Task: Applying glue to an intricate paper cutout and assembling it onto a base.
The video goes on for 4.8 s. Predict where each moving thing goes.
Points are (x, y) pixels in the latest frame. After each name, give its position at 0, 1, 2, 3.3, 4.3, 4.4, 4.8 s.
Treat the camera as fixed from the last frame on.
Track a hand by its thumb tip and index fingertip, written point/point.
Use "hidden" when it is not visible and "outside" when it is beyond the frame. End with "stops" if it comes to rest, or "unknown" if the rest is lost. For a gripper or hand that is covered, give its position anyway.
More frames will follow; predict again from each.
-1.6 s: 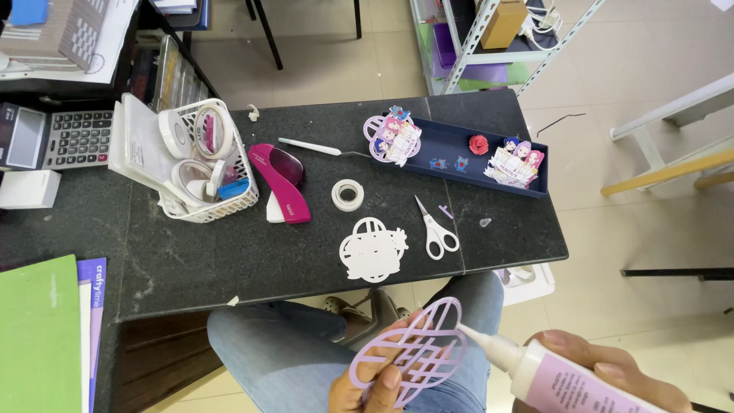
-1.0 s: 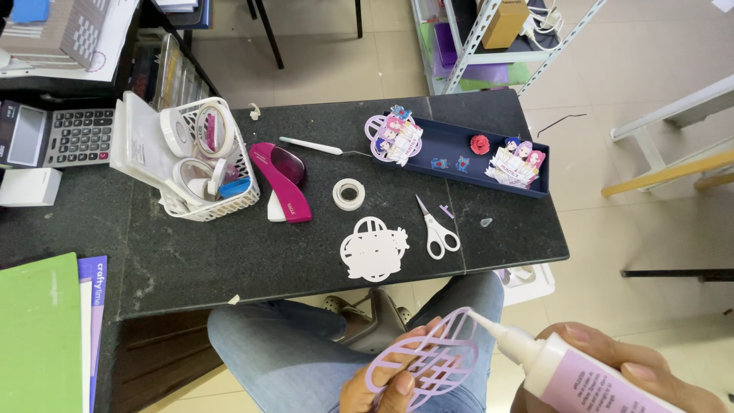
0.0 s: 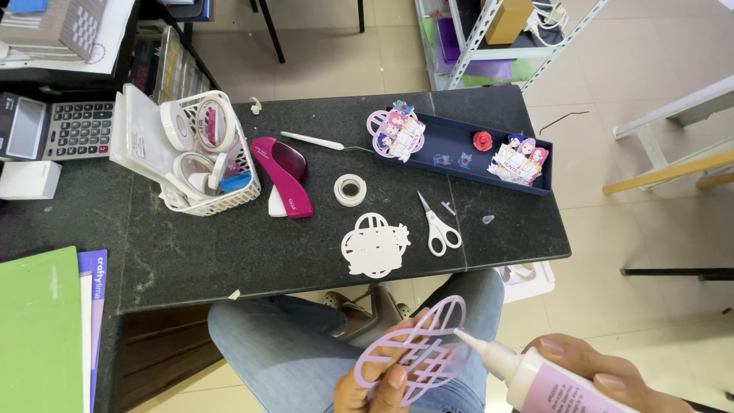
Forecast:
purple lattice paper cutout: (419, 350) (421, 350) (440, 353) (439, 353) (437, 354) (438, 352) (443, 353)
white glue bottle with pink label: (550, 385) (548, 385) (531, 394) (519, 399) (518, 397) (520, 396) (526, 396)
left hand: (401, 371)/(413, 335) (408, 369)/(417, 324) (428, 370)/(446, 324) (426, 368)/(444, 322) (421, 375)/(429, 321) (422, 375)/(431, 321) (425, 374)/(437, 321)
right hand: outside/(605, 372) outside/(597, 371) (584, 398)/(538, 361) (533, 369)/(510, 386) (578, 401)/(528, 365) outside/(568, 384) (600, 407)/(541, 362)

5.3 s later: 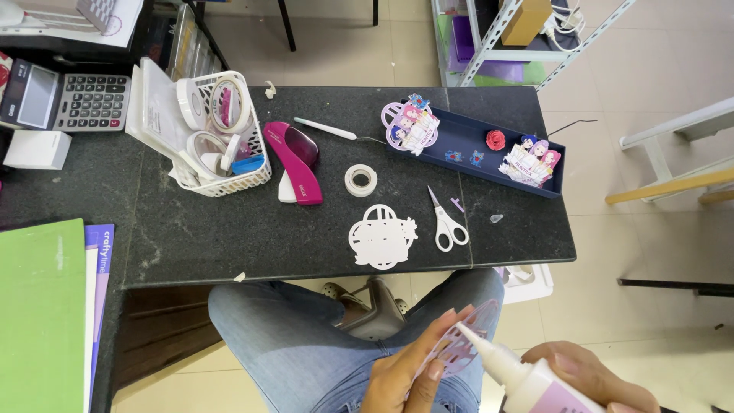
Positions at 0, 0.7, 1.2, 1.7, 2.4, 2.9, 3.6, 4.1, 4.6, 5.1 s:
purple lattice paper cutout: (458, 344) (456, 340) (457, 340) (429, 306) (444, 311) stops
white glue bottle with pink label: (539, 390) (506, 399) (500, 400) (541, 373) (506, 383) (518, 378) (538, 375) (528, 380) stops
left hand: (440, 361)/(452, 311) (442, 357)/(450, 306) (447, 355)/(452, 303) (414, 319)/(419, 284) (435, 341)/(450, 300) (431, 346)/(449, 303) (432, 348)/(451, 309) stops
right hand: (594, 400)/(553, 356) (532, 384)/(504, 386) (519, 404)/(517, 399) (520, 397)/(570, 366) outside/(556, 378) outside/(561, 378) (545, 392)/(546, 339) (575, 405)/(563, 367) outside/(581, 378) (569, 408)/(574, 372)

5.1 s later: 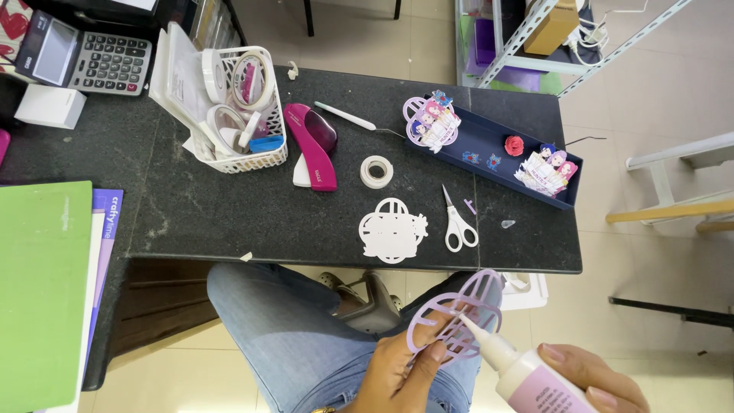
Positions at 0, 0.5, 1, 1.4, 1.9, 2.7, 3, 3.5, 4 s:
purple lattice paper cutout: (459, 317) (445, 303) (613, 358) (670, 392) (594, 363) (441, 289) (439, 293) (443, 296) (447, 301)
white glue bottle with pink label: (532, 384) (553, 345) (575, 354) (591, 333) (578, 337) (586, 385) (518, 391) (514, 388) (510, 392)
left hand: (446, 344)/(464, 309) (433, 329)/(426, 290) (432, 346)/(413, 332) (443, 345)/(458, 348) (454, 386)/(479, 329) (425, 315)/(439, 276) (425, 326)/(442, 283) (425, 327)/(451, 289) (431, 334)/(456, 295)
right hand: outside/(584, 383) (586, 337)/(530, 318) (585, 344)/(576, 347) (607, 374)/(622, 375) (600, 338)/(565, 318) (590, 345)/(595, 379) (519, 392)/(524, 361) (513, 371)/(512, 372) (522, 383)/(513, 378)

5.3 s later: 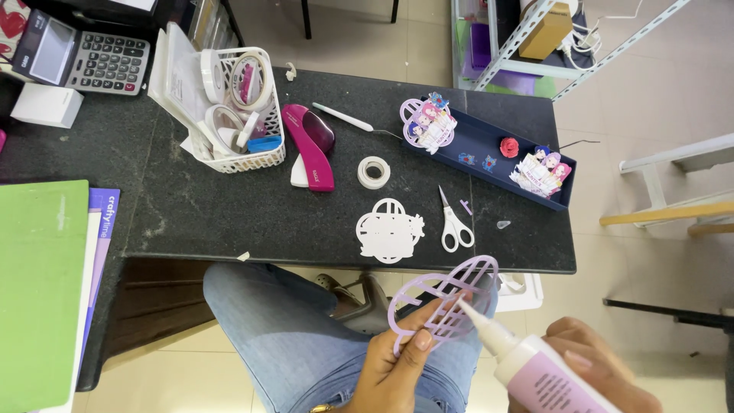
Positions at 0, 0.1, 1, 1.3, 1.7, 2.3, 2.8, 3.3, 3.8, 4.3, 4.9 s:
white glue bottle with pink label: (541, 376) (531, 381) (574, 365) (544, 377) (522, 384) (511, 387) (522, 382) (517, 382) (513, 384) (528, 375) (535, 373)
right hand: (531, 376)/(544, 369) (524, 379)/(529, 368) (572, 325)/(581, 351) (544, 378)/(541, 363) (504, 399)/(516, 351) (519, 375)/(511, 359) (520, 369)/(531, 370) (529, 366)/(522, 364) (520, 368)/(515, 360) (520, 364)/(532, 367) (528, 369)/(532, 355)

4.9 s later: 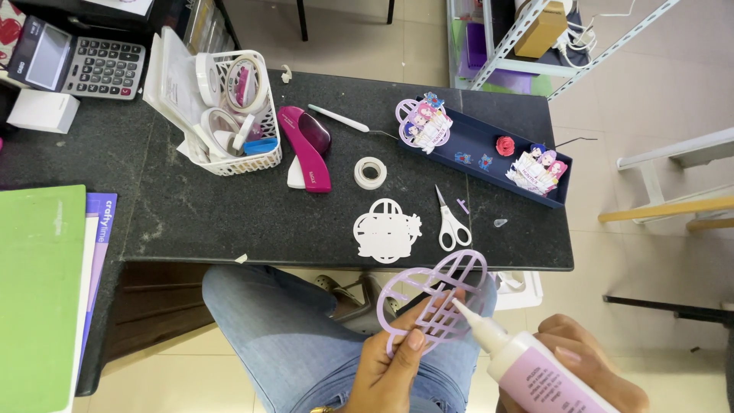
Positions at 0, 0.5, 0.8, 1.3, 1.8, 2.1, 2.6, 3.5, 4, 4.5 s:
white glue bottle with pink label: (537, 374) (534, 377) (529, 378) (532, 377) (527, 379) (522, 382) (522, 384) (505, 393) (496, 385) (496, 387)
left hand: (421, 332)/(447, 294) (422, 335)/(447, 296) (422, 335)/(450, 296) (425, 336)/(450, 296) (422, 334)/(447, 296) (419, 337)/(442, 296) (419, 338)/(444, 297) (407, 332)/(423, 290) (412, 325)/(431, 284) (415, 327)/(437, 285)
right hand: (530, 370)/(534, 356) (514, 381)/(531, 368) (511, 383)/(527, 368) (521, 383)/(528, 361) (501, 391)/(522, 366) (517, 382)/(521, 365) (525, 387)/(523, 368) (515, 368)/(507, 379) (496, 367)/(500, 359) (493, 373)/(499, 363)

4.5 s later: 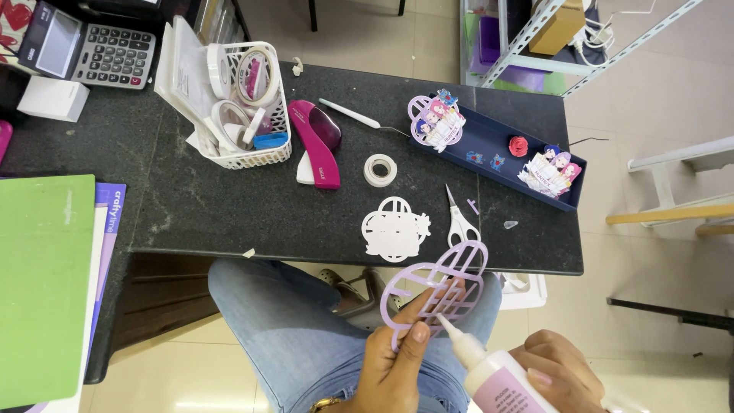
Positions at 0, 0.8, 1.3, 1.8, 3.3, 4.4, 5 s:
white glue bottle with pink label: (502, 385) (525, 379) (519, 380) (509, 386) (552, 369) (559, 376) (533, 383)
right hand: (499, 371)/(506, 361) (525, 370)/(533, 364) (524, 375)/(525, 363) (521, 371)/(512, 363) (552, 358)/(548, 353) (552, 381)/(560, 354) (530, 379)/(530, 363)

